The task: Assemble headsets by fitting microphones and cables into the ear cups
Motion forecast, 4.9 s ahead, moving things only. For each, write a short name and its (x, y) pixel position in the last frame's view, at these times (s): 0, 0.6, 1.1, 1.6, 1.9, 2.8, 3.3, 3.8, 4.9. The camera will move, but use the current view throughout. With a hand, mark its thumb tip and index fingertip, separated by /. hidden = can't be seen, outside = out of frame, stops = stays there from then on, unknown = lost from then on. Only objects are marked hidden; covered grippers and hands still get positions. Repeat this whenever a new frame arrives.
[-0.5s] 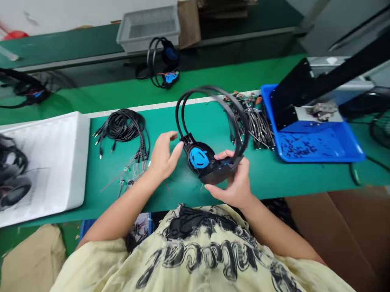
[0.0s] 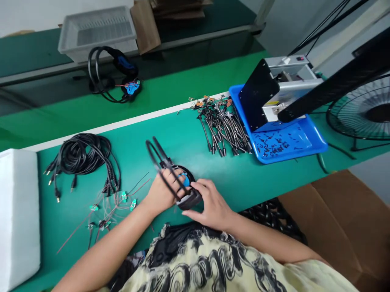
black and blue headset: (179, 182) (174, 183) (175, 182) (174, 181) (174, 179) (174, 182) (173, 180) (172, 181) (171, 186)
gooseneck microphone with circuit board: hidden hidden (231, 129) (216, 136) (182, 129) (186, 142) (176, 143) (177, 145) (178, 146)
left hand: (185, 187)/(186, 180) (183, 190)/(186, 183) (179, 188)/(185, 182) (188, 170)/(181, 146) (183, 157)/(186, 163) (197, 168)/(193, 156) (190, 177)/(190, 171) (189, 184)/(192, 179) (189, 186)/(192, 184)
right hand: (185, 218)/(192, 185) (216, 136)/(220, 133) (235, 128)/(237, 128) (243, 128)/(237, 129) (194, 110)/(192, 98) (202, 162)/(192, 159) (195, 172)/(190, 168) (196, 177)/(191, 173) (201, 203)/(195, 189)

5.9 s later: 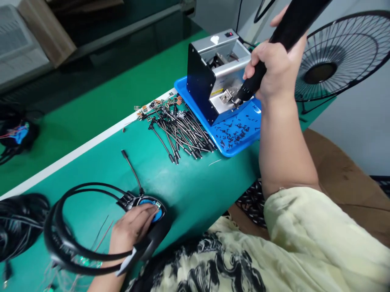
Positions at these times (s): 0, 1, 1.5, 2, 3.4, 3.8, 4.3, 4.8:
black and blue headset: (125, 227) (141, 221) (141, 219) (141, 220) (139, 229) (135, 234) (132, 242) (132, 242)
gooseneck microphone with circuit board: (132, 171) (131, 178) (133, 179) (132, 179) (228, 217) (184, 228) hidden hidden
black electric screwdriver: (280, 45) (178, 161) (171, 168) (163, 174) hidden hidden hidden hidden
left hand: (153, 217)/(157, 211) (151, 220)/(158, 218) (153, 218)/(158, 216) (155, 219)/(160, 212) (166, 239)/(163, 214) (160, 241)/(161, 221) (159, 249)/(163, 229) (155, 247)/(164, 230)
right hand: (261, 50)/(241, 71) (133, 223)/(130, 201) (134, 224)/(139, 205) (132, 226)/(139, 201) (205, 225)/(180, 221) (185, 232)/(168, 224) (183, 234)/(169, 222) (181, 232)/(168, 223)

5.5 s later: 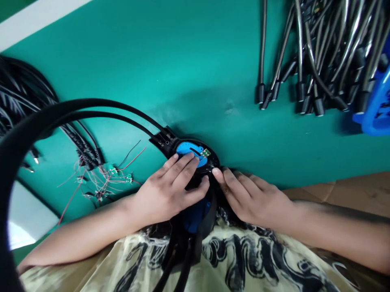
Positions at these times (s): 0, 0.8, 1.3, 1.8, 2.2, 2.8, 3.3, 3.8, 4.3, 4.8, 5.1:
black and blue headset: (168, 166) (154, 183) (175, 187) (204, 191) (235, 195) (245, 162) (217, 212) (202, 273) (222, 237) hidden (226, 216)
gooseneck microphone with circuit board: hidden (250, 151) (240, 144) (228, 136) (215, 128) hidden hidden hidden hidden hidden hidden
coiled black cable with circuit board: hidden hidden hidden hidden hidden (6, 119) outside outside outside hidden (82, 110)
left hand: (190, 189)/(207, 181) (201, 185)/(201, 167) (63, 142)/(61, 142) (88, 146)/(80, 142) (76, 150)/(71, 146) (42, 180)/(56, 167) (17, 233)/(34, 212) (69, 213)/(81, 201) (7, 144)/outside outside (99, 98)/(68, 57)
right hand: (226, 190)/(216, 174) (187, 215)/(156, 235) unknown

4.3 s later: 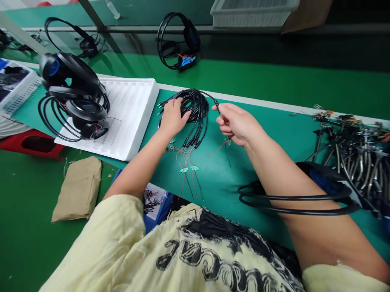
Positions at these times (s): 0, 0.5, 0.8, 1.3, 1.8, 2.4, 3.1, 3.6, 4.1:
black and blue headset: (308, 191) (318, 179) (308, 188) (303, 188) (304, 188) (305, 187) (304, 186) (300, 189) (297, 186)
coiled black cable with circuit board: (195, 104) (200, 83) (247, 123) (248, 126) (245, 125) (244, 125) (242, 125) (246, 125) (253, 125)
left hand: (188, 113)/(183, 100) (194, 77)/(196, 78) (240, 122)/(244, 109) (261, 182)/(258, 181) (261, 172)/(259, 160) (234, 164)/(236, 160) (255, 174)/(246, 174) (254, 188)/(258, 175) (255, 182)/(257, 175)
right hand: (218, 109)/(213, 110) (267, 135)/(255, 137) (305, 146)/(285, 144) (252, 157)/(243, 145) (250, 178)/(251, 168) (255, 179)/(254, 166) (254, 180)/(252, 168) (255, 181)/(255, 171) (268, 184)/(259, 170)

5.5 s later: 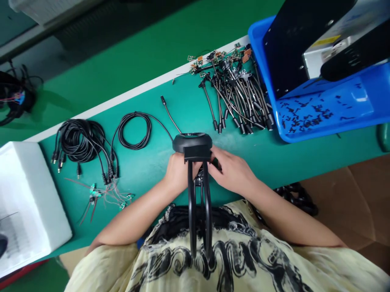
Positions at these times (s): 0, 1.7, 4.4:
black and blue headset: (196, 170) (187, 168) (185, 170)
black electric screwdriver: (358, 54) hidden (326, 51)

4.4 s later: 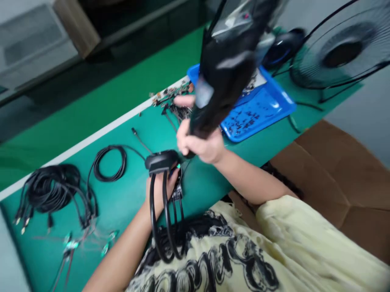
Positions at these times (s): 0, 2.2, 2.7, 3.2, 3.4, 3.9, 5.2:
black and blue headset: (165, 187) (163, 186) (162, 184) (162, 187) (170, 185) (169, 186) (173, 182)
black electric screwdriver: (218, 88) hidden hidden hidden (234, 107) hidden hidden
left hand: (178, 167)/(176, 162) (180, 167)/(176, 162) (180, 167)/(175, 162) (180, 168)/(176, 163) (180, 169)/(174, 164) (181, 168)/(176, 164) (148, 188)/(154, 176)

